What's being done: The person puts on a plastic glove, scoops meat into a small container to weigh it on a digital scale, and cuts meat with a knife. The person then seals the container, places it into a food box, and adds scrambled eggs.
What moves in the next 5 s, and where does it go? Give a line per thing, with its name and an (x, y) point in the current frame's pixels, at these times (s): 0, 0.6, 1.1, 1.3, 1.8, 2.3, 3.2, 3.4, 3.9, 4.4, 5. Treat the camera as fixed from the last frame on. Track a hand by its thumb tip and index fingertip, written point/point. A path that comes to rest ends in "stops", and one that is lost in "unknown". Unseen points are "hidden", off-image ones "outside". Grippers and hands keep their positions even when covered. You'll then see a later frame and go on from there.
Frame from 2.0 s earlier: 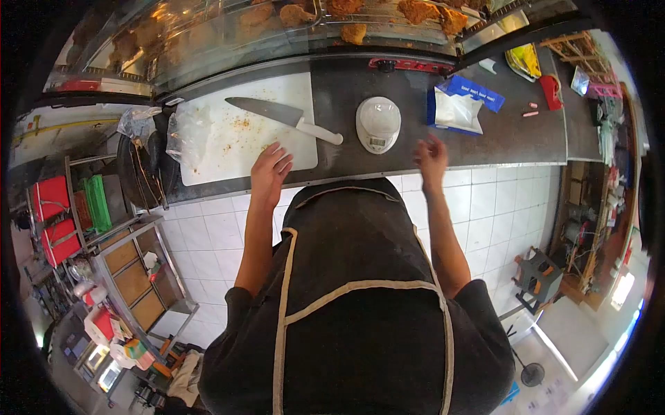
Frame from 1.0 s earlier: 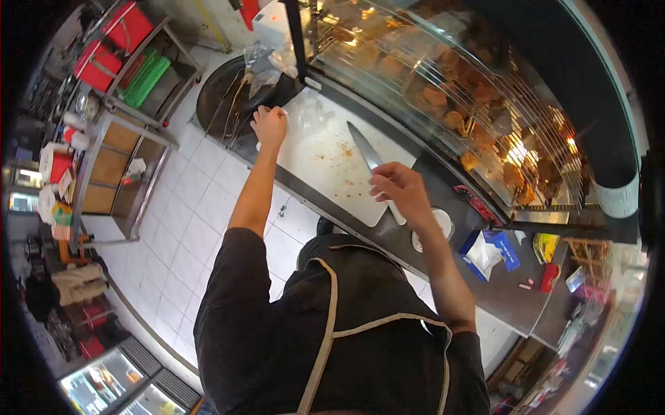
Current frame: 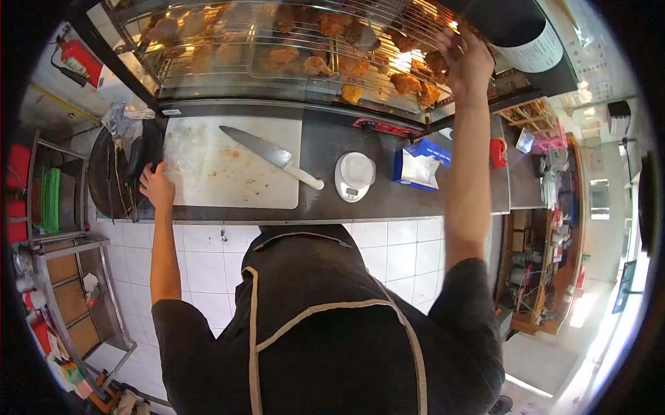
steel bowl of shredded meat: hidden hidden hidden (429, 17) (468, 76) (335, 162) (225, 175) stops
green measuring scoop: hidden hidden hidden hidden (461, 58) (322, 146) (217, 163) stops
clear plastic glove: (187, 154) (187, 154) (187, 154) (187, 154) (187, 154) (179, 175) (267, 163) (300, 173) (325, 157) hidden hidden
left hand: (162, 183)/(163, 165) (166, 184)/(162, 167) (170, 180)/(169, 163) (173, 183)/(171, 165) (175, 176)/(173, 167) (154, 183)/(152, 181) (257, 196)/(253, 185) (327, 217)/(328, 210) (315, 217)/(309, 210) (243, 235)/(244, 228) (179, 231)/(180, 223)
right hand: (465, 31)/(456, 27) outside (437, 0)/outside (454, 27)/(446, 25) (501, 123)/(500, 122) (377, 195)/(385, 194) (286, 206)/(276, 196) (300, 201)/(298, 181) (342, 142)/(308, 141) (243, 184)/(246, 179) (236, 166)/(234, 161)

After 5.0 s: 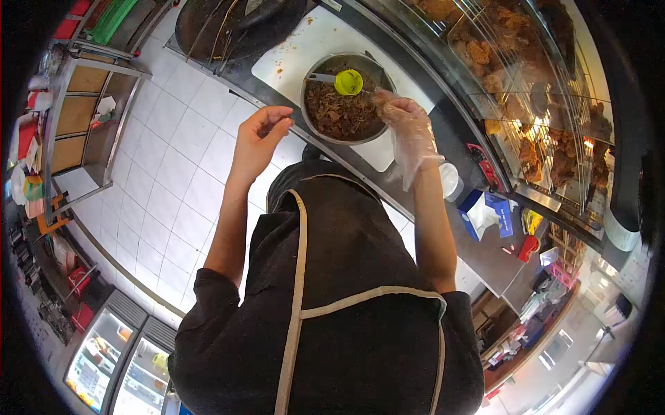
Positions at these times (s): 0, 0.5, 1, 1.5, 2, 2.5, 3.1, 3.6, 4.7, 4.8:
green measuring scoop: (347, 82) (347, 82) (347, 82) (347, 82) (347, 82) (347, 82) (347, 82) (347, 82) (371, 78) (367, 89)
small piece of shredded meat: (380, 100) (378, 102) (433, 92) hidden hidden hidden hidden hidden hidden hidden
left hand: (288, 122)/(292, 114) (301, 120)/(305, 111) (287, 94)/(291, 87) (306, 92)/(307, 83) (291, 96)/(289, 87) (280, 93)/(278, 84) (283, 111)/(281, 105) (279, 100)/(276, 93) (312, 124)/(307, 123) (313, 122)/(307, 121)
right hand: (389, 107)/(388, 102) (395, 104)/(393, 89) (458, 104)/(447, 80) unknown

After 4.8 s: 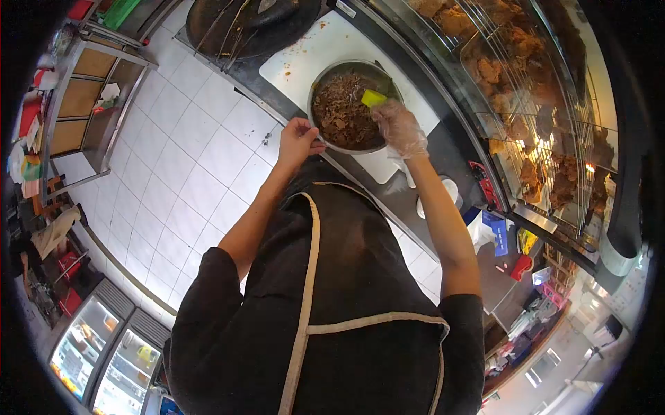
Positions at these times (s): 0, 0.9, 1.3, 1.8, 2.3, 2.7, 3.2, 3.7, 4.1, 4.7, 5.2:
green measuring scoop: (374, 100) (362, 105) (384, 108) (361, 115) (377, 108) (375, 118) (445, 186) (466, 216) (459, 207) (460, 207) (463, 211)
left hand: (318, 129)/(312, 127) (328, 127)/(323, 123) (320, 127)/(316, 123) (320, 125)/(315, 122) (322, 125)/(318, 122) (323, 124)/(319, 122) (322, 123)/(318, 121) (329, 103)/(317, 91) (324, 114)/(315, 102) stops
right hand: (378, 112)/(379, 111) (375, 116)/(375, 112) (403, 126)/(397, 120) (365, 135)/(374, 114) (378, 133)/(379, 115) (379, 136)/(379, 130) (448, 211)/(447, 208) (464, 233)/(467, 225) (461, 226)/(475, 217) stops

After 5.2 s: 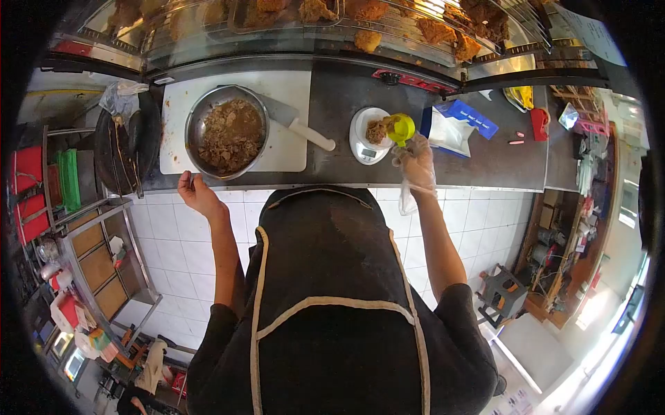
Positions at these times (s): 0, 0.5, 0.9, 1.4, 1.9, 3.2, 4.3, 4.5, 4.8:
green measuring scoop: (400, 129) (414, 127) (406, 131) (394, 129) (402, 129) (395, 130) (231, 132) stops
left hand: (197, 176)/(188, 172) (196, 176)/(185, 173) (197, 180)/(187, 176) (198, 181)/(188, 177) (198, 182)/(188, 179) (195, 187)/(185, 184) (201, 191)/(191, 188) (202, 195)/(192, 193) (190, 185)/(181, 181)
right hand: (401, 146)/(410, 128) (415, 150)/(420, 135) (405, 153)/(409, 138) (407, 150)/(410, 130) (409, 152)/(416, 131) (404, 152)/(407, 127) (257, 151)/(258, 127) (338, 157)/(341, 146) (392, 159)/(380, 137)

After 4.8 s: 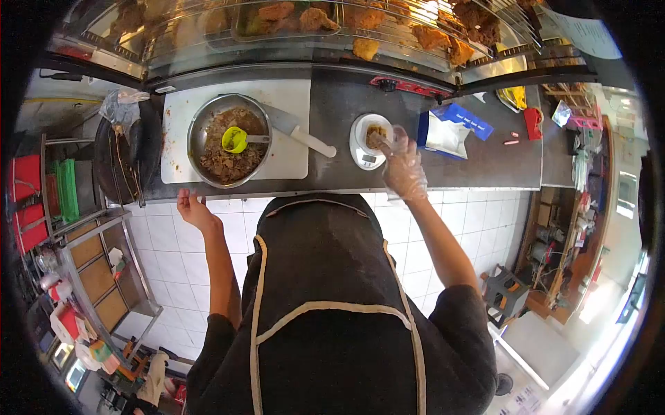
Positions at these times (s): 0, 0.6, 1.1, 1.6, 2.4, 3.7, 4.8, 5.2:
steel bowl of shredded meat: (230, 140) (230, 140) (230, 140) (230, 140) (198, 154) (181, 157) (184, 144) (184, 144)
green measuring scoop: (236, 140) (236, 140) (236, 140) (236, 140) (205, 154) (189, 156) (191, 142) (191, 142)
left hand: (193, 193)/(184, 190) (203, 201)/(193, 199) (204, 200)/(194, 198) (211, 192)/(207, 191) (199, 196)/(199, 205) (178, 197)/(178, 198) (260, 261)/(261, 258) (250, 220)/(251, 217)
right hand: (392, 163)/(380, 142) (395, 154)/(382, 135) (396, 153)/(387, 131) (406, 152)/(404, 132) (339, 154)/(342, 137) (365, 152)/(372, 137) outside (382, 4)/outside

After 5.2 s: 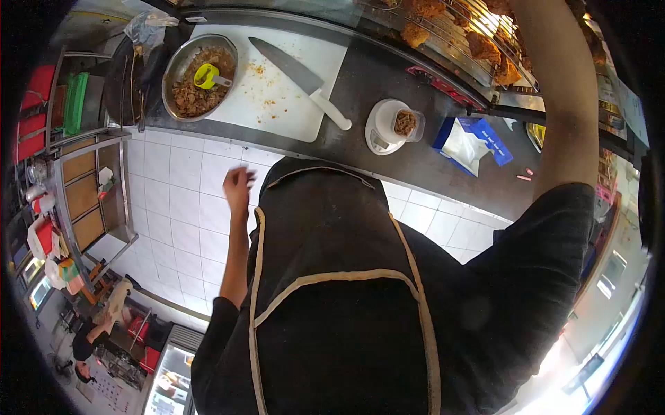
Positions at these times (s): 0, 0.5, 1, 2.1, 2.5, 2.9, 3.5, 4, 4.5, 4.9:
piece of browned meat: hidden hidden hidden (423, 125) (415, 122) (411, 122) (420, 130) (431, 140) (447, 151) (421, 154)
left hand: (245, 170)/(246, 167) (365, 172)/(382, 151) (363, 168)/(381, 149) (308, 140)/(310, 124) (306, 141)/(307, 125) (305, 138)/(306, 123) (307, 137)/(307, 121) (307, 137)/(306, 120) (300, 136)/(301, 120) (291, 133)/(291, 119)
right hand: outside (495, 68)/(497, 53) (497, 77)/(500, 63) (422, 129)/(423, 121) (414, 130)/(423, 116) (421, 130)/(423, 127) (424, 139)/(426, 136) (425, 136)/(427, 138) (457, 137)/(447, 135) (441, 147)/(429, 135)

